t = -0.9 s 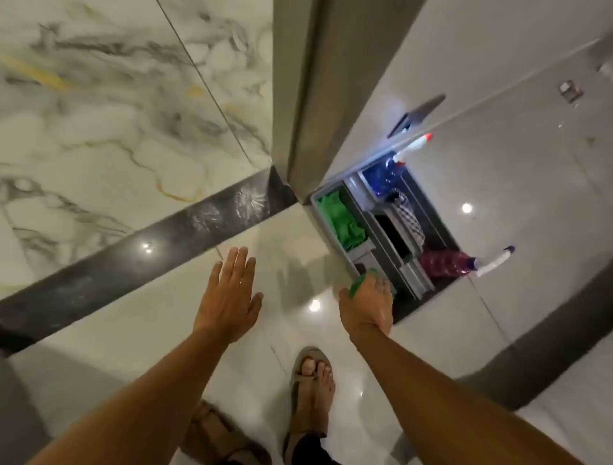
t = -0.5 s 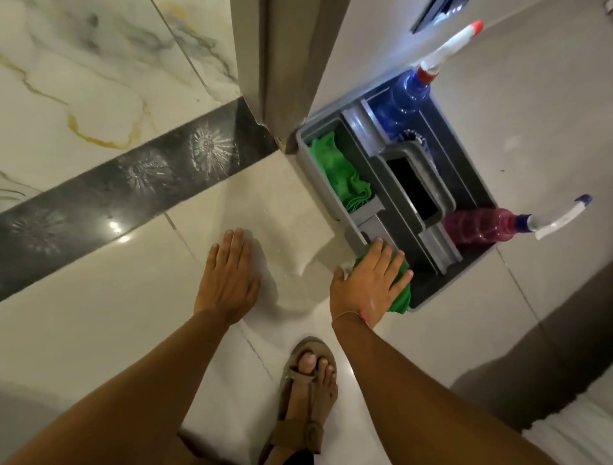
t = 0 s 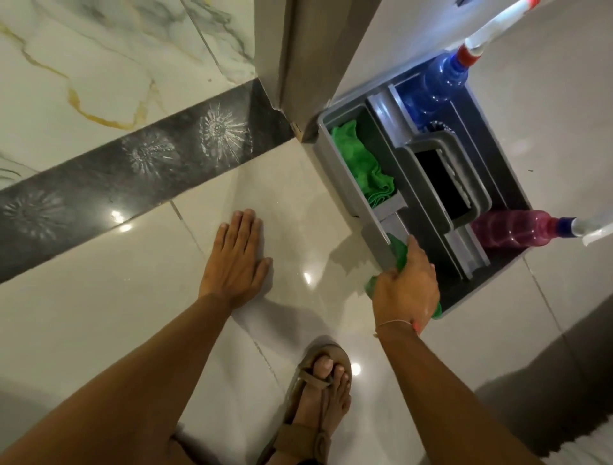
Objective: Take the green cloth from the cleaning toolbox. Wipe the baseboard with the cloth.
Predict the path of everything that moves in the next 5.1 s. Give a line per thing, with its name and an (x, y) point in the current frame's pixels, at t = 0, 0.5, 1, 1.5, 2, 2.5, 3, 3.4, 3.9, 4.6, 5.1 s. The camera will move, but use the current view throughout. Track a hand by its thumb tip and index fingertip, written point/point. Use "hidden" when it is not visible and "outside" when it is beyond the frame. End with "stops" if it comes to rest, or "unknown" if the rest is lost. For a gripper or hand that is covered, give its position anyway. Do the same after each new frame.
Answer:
folded green cloth: (400, 273) (268, 123) (244, 102) (202, 130) (172, 177) (101, 163) outside outside outside outside (64, 220)
left hand: (267, 256)/(253, 218) (226, 257)/(209, 222) (203, 274)/(182, 238) (159, 288)/(127, 258) (118, 307)/(79, 285) (67, 331)/(19, 318) (1, 358)/outside outside outside (22, 357)/outside (76, 319)/(32, 305)
right hand: (399, 273)/(416, 236) (265, 137)/(268, 82) (231, 133)/(236, 92) (201, 167)/(197, 132) (185, 213)/(163, 181) (97, 193)/(84, 152) outside outside outside outside (110, 241)/(49, 229)

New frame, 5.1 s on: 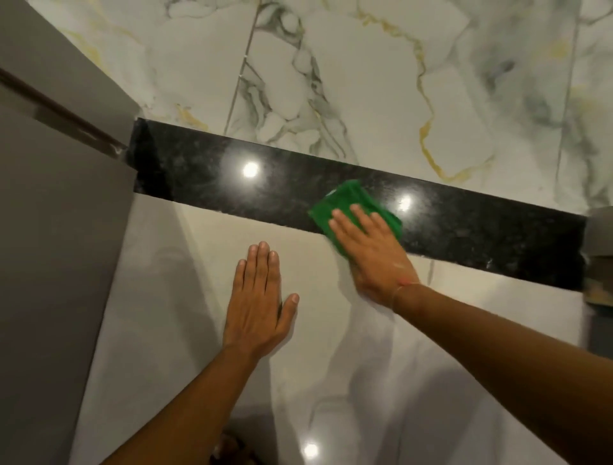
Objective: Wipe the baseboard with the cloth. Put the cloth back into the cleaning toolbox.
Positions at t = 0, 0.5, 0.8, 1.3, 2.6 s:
folded green cloth: (352, 216) (487, 209) (540, 242) (562, 253) outside
left hand: (291, 292)/(270, 253) (370, 310)/(360, 264) (402, 324)/(397, 277) (457, 358)/(461, 312) (494, 424)/(517, 381)
right hand: (365, 255)/(339, 215) (458, 233)/(472, 196) (510, 264)/(532, 227) (534, 282)/(549, 241) outside

